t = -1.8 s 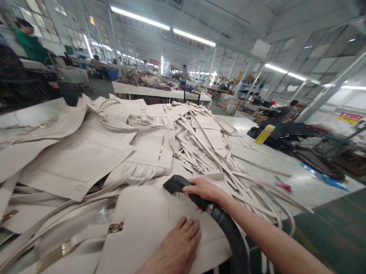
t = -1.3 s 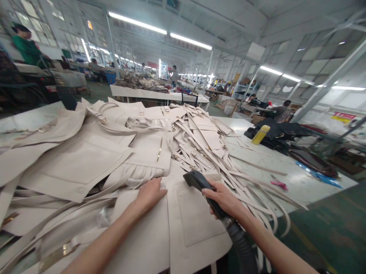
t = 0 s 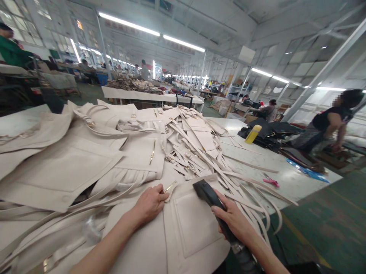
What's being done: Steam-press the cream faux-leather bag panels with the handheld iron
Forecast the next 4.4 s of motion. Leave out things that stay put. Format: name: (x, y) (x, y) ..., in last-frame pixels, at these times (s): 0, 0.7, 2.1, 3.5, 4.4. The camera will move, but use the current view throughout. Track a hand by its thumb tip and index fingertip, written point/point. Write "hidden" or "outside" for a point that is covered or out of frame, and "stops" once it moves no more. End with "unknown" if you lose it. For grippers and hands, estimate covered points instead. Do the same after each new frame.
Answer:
black handheld iron with hose: (212, 201) (181, 205) (230, 194) (269, 211) (254, 247)
cream bag panel with straps: (166, 232) (166, 233) (197, 220) (146, 176) (145, 221)
left hand: (163, 199)/(168, 202) (159, 199)/(164, 203) (212, 182)/(215, 182) (187, 159)/(199, 159) (188, 255)/(206, 244)
right hand: (213, 208)/(212, 190) (189, 215)/(179, 198) (233, 196)/(230, 186) (275, 221)/(270, 202) (260, 260)/(252, 231)

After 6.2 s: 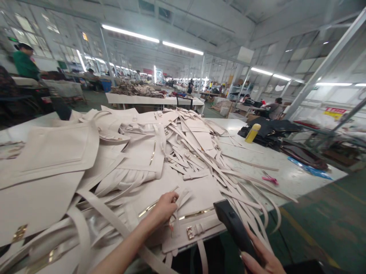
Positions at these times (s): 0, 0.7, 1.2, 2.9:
black handheld iron with hose: (234, 226) (201, 201) (217, 193) (161, 207)
cream bag panel with straps: (180, 213) (174, 217) (168, 212) hidden
left hand: (172, 207)/(178, 203) (172, 216)/(176, 205) (188, 238)/(199, 226) unknown
right hand: (243, 251)/(237, 226) (204, 212)/(200, 194) (217, 200)/(217, 183) (169, 212)/(161, 205)

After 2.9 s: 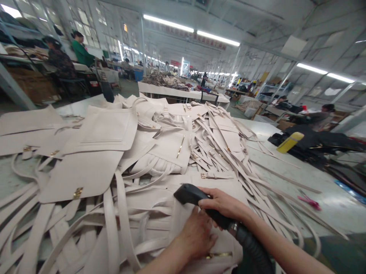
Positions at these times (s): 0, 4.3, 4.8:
cream bag panel with straps: hidden (192, 225) (203, 242)

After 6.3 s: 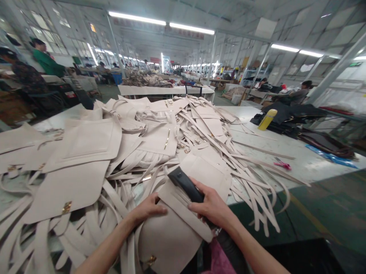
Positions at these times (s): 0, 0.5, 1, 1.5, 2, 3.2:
black handheld iron with hose: (188, 188) (234, 214) (216, 199) (211, 207) (190, 187) (165, 186)
cream bag panel with straps: (183, 209) (171, 193) (171, 192) (172, 192) hidden (178, 192)
left hand: (167, 210)/(175, 200) (163, 181)/(161, 183) stops
right hand: (190, 206)/(187, 178) (247, 242)/(236, 205) (226, 220)/(218, 192) (222, 224)/(208, 197) (199, 203)/(193, 180) (170, 206)/(167, 177)

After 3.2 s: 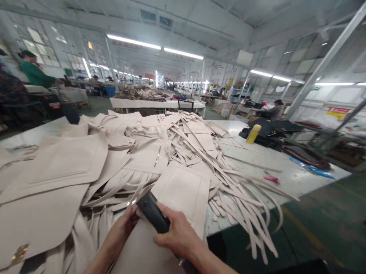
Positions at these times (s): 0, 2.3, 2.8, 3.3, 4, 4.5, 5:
black handheld iron with hose: (154, 215) (205, 193) (219, 206) (234, 220) (186, 209) (264, 240) (248, 225)
cream bag panel with straps: (169, 221) (168, 237) (109, 234) (57, 141) stops
cream bag panel with straps: hidden (180, 179) (180, 179) (180, 179) (183, 189) (190, 208) (189, 206)
left hand: (138, 205)/(149, 207) (134, 262)/(142, 245) (69, 220)/(72, 219) (135, 174)/(139, 163) (163, 209)/(171, 198) (189, 235)/(195, 214) (204, 240)/(213, 218)
right hand: (158, 242)/(157, 204) (209, 205)/(205, 186) unknown

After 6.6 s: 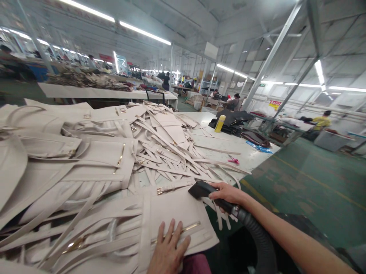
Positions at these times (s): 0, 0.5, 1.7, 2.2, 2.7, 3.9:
black handheld iron with hose: (207, 192) (205, 189) (146, 194) (150, 198) (143, 195) (178, 218)
cream bag panel with straps: (163, 222) (165, 219) (155, 231) (146, 234) (149, 236) (148, 246)
left hand: (175, 250)/(190, 239) (176, 246)/(189, 238) (163, 250)/(167, 230) (166, 248)/(166, 230) (163, 252)/(169, 232) (133, 222)/(140, 217)
right hand: (211, 195)/(205, 190) (209, 194)/(204, 191) (146, 200)/(140, 197) (153, 204)/(145, 199) (145, 205)/(138, 197) (188, 245)/(177, 209)

